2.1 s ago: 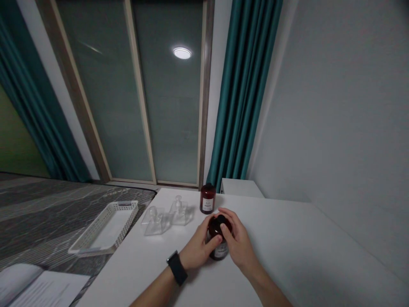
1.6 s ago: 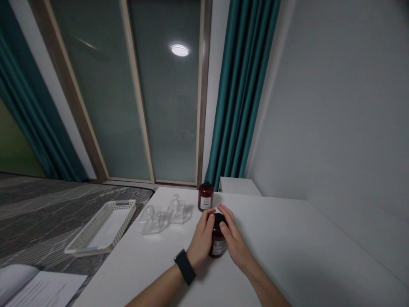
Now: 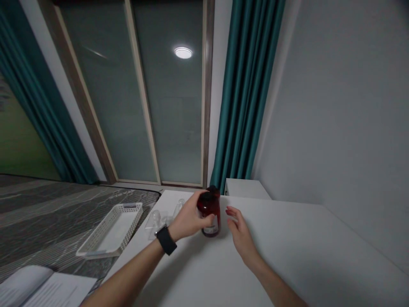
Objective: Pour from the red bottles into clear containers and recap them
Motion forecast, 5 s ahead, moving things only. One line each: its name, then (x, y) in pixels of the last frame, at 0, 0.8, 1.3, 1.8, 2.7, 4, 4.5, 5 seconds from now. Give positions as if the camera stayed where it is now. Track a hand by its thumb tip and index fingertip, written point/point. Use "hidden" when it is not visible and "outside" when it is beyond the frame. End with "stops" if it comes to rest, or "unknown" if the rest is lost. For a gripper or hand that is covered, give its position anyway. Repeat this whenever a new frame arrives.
red bottle with white label: (209, 214) (182, 178) (167, 186) stops
red bottle with white label: (214, 194) (200, 186) (184, 181) (177, 182) (178, 185) (179, 186) stops
left hand: (211, 215)/(212, 196) (184, 178)/(185, 168) (170, 188)/(170, 178) (170, 201)/(163, 179) (165, 202)/(167, 192) stops
right hand: (228, 217)/(226, 209) (207, 194)/(208, 185) (191, 188)/(192, 180) (183, 190)/(187, 178) (183, 202)/(183, 187) (183, 202)/(186, 183) stops

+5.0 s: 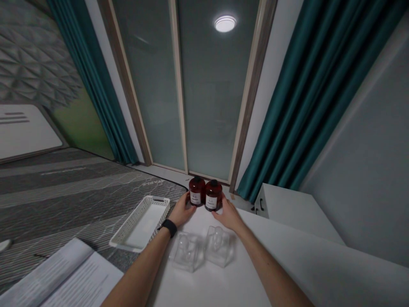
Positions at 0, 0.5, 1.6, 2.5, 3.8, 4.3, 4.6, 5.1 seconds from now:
clear square container: (187, 252) (187, 252) (188, 249) (216, 252) (190, 215) (188, 214) stops
clear square container: (219, 246) (219, 246) (221, 245) (246, 265) (207, 221) (205, 220) stops
left hand: (195, 206)/(193, 193) (188, 205)/(188, 197) (175, 264)/(187, 230) (206, 265)/(218, 230) (184, 225)/(184, 208) (181, 223)/(185, 211) (180, 221)/(184, 213) (183, 219)/(182, 205)
right hand: (214, 212)/(219, 189) (223, 206)/(227, 191) (223, 260)/(223, 239) (248, 284)/(246, 261) (209, 230)/(209, 209) stops

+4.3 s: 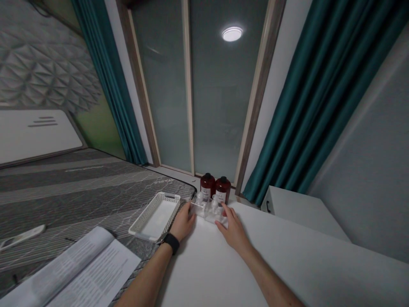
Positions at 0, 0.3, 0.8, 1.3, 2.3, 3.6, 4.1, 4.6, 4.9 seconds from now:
left hand: (193, 215)/(196, 205) (192, 213)/(195, 206) (195, 212)/(194, 199) (193, 214)/(195, 196) (194, 214)/(195, 196) (194, 211)/(195, 211) (214, 229)/(215, 232) (254, 247)/(257, 251) (274, 264)/(276, 271)
right hand: (219, 221)/(220, 203) (219, 220)/(221, 202) (219, 220)/(221, 202) (219, 219)/(221, 201) (220, 219)/(220, 201) (228, 216)/(228, 202) (248, 228)/(244, 213) (292, 258)/(284, 239) (306, 279)/(294, 267)

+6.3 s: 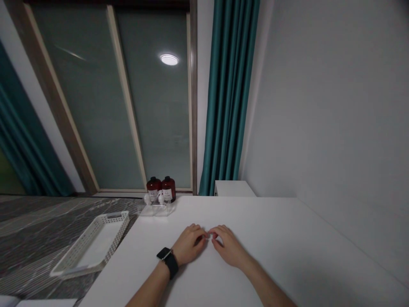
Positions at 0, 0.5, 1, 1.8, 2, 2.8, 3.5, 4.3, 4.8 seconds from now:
clear square container: (148, 206) (148, 206) (148, 206) (148, 206) (148, 206) (148, 209) (157, 216) (155, 213) (154, 211)
clear square container: (164, 206) (164, 206) (164, 206) (164, 206) (164, 206) (162, 209) (173, 215) (183, 227) (175, 233)
left hand: (203, 239)/(208, 241) (204, 239)/(205, 244) (204, 240)/(206, 245) (172, 219)/(174, 222) (155, 214)/(158, 214) (145, 214)/(138, 203) (152, 217)/(153, 210) (154, 216)/(149, 208) (155, 214)/(155, 209)
right hand: (215, 240)/(208, 238) (216, 240)/(208, 238) (216, 241)/(208, 238) (211, 245)/(204, 244) (199, 252)/(190, 254) (172, 215)/(165, 202) (185, 220)/(176, 210) (187, 235)/(185, 226) (185, 239)/(177, 229)

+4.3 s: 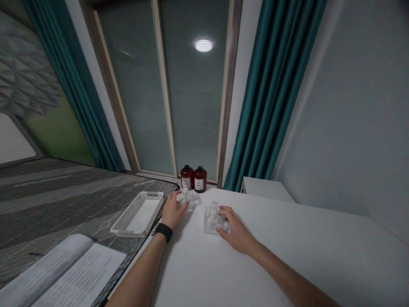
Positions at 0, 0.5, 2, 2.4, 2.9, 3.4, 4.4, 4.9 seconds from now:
red bottle with white label: (200, 180) (200, 180) (200, 181) (208, 189) (231, 218) (257, 251) (262, 246) (252, 251)
clear square container: (216, 220) (209, 224) (203, 220) (204, 219) (206, 220) (223, 223) (238, 224) (240, 218)
left hand: (187, 202)/(183, 193) (190, 201)/(190, 196) (201, 233)/(198, 216) (202, 232)/(198, 216) (202, 228)/(201, 215) (219, 230)/(219, 215) (234, 226)/(240, 219) (254, 236)/(259, 227)
right hand: (220, 229)/(218, 219) (218, 233)/(211, 221) (197, 174)/(201, 170) (205, 183)/(208, 177) (229, 210)/(230, 199) (259, 244)/(254, 224) (277, 233)/(258, 222) (265, 247)/(247, 225)

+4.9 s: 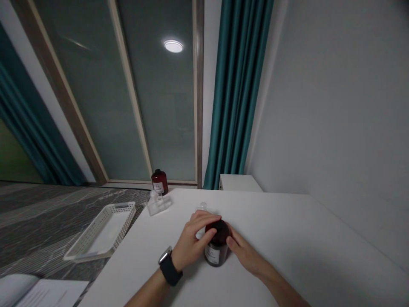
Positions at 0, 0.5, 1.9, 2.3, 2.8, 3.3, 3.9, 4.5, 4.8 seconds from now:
red bottle with white label: (217, 243) (217, 244) (226, 249) stops
left hand: (216, 229)/(222, 219) (219, 229)/(222, 228) (223, 246)/(220, 234) (222, 244)/(220, 232) (223, 250)/(221, 232) (223, 250)/(224, 228) (223, 250)/(225, 230) stops
right hand: (227, 237)/(215, 220) (227, 242)/(214, 224) (232, 237)/(228, 222) stops

